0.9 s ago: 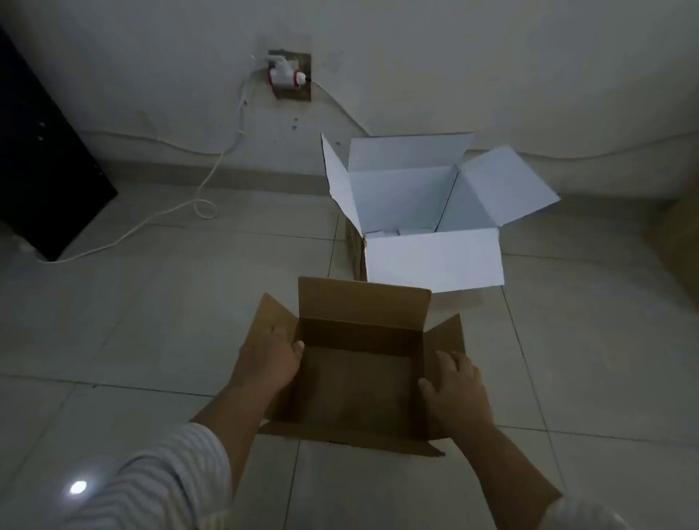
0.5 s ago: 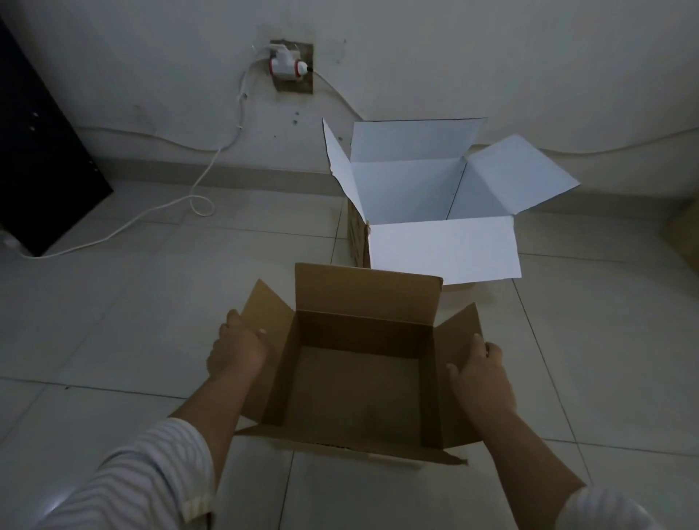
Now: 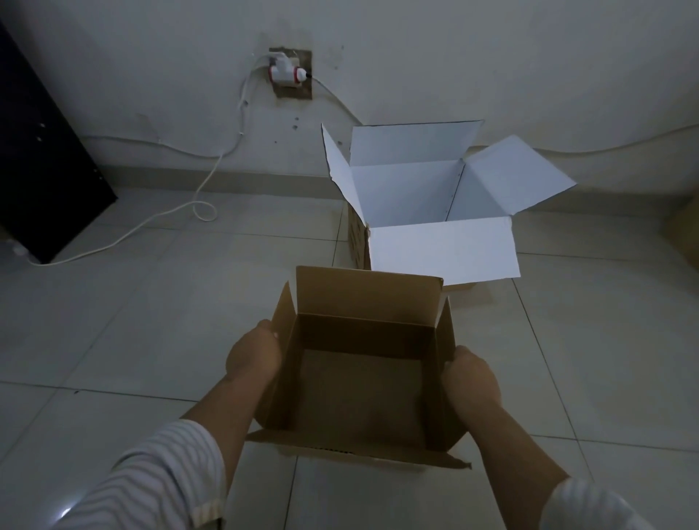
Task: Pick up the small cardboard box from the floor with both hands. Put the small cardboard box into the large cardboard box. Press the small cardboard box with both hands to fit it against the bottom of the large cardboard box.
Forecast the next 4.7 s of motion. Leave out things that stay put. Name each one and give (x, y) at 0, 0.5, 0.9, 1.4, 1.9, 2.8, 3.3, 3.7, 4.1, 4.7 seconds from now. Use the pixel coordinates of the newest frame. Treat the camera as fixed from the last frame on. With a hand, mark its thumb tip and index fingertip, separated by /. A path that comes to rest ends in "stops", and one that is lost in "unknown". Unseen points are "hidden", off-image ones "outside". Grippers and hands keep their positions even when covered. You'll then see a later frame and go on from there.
small brown cardboard box: (363, 374) (434, 285) outside (518, 13) (473, 85) (435, 192) (436, 191) (436, 191) (444, 189) (461, 191)
large white-lined cardboard box: (426, 208) (426, 208) (426, 208) (426, 208) (426, 208) (426, 208) (426, 208) (422, 212) (431, 208) (452, 212)
left hand: (268, 332)/(267, 332) (265, 232)/(267, 239) outside outside/(383, 20) (391, 70)/(388, 83) (377, 194)/(375, 201) (427, 206)/(416, 215) (436, 214)/(421, 235) (458, 214)/(431, 228) (470, 221)/(452, 227)
right hand: (452, 364)/(449, 364) (601, 266)/(590, 274) outside outside/(621, 9) (537, 76)/(533, 83) (485, 189)/(484, 188) (462, 213)/(460, 212) (459, 212)/(460, 232) (467, 211)/(469, 232) (486, 222)/(488, 230)

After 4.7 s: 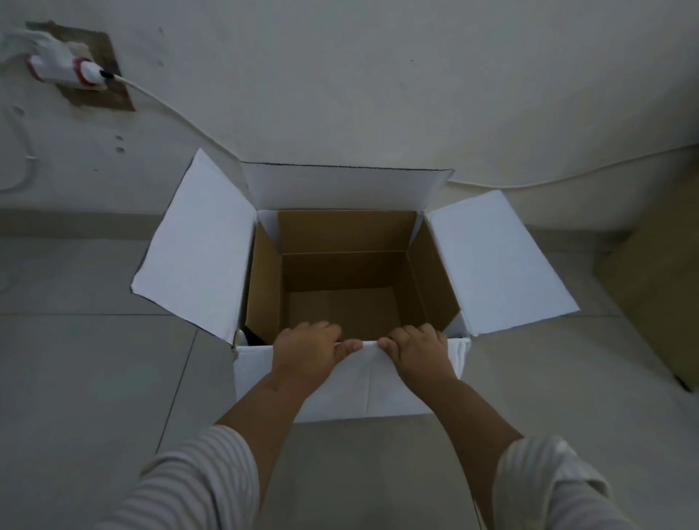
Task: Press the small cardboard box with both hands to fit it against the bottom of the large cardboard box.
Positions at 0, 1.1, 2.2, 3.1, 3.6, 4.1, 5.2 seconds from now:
small brown cardboard box: (347, 280) (478, 298) (565, 270) (565, 260) (588, 256) (610, 249) (616, 227)
large white-lined cardboard box: (347, 293) (693, 372) outside outside outside outside outside
left hand: (358, 339)/(334, 341) (492, 349)/(460, 348) (571, 312)/(543, 318) (579, 301)/(547, 303) (605, 293)/(573, 297) (629, 280)/(600, 284) (633, 258)/(607, 253)
right hand: (383, 336)/(389, 340) (518, 349)/(515, 346) (602, 310)/(592, 326) (607, 298)/(598, 313) (627, 296)/(619, 304) (647, 286)/(648, 291) (656, 253)/(657, 260)

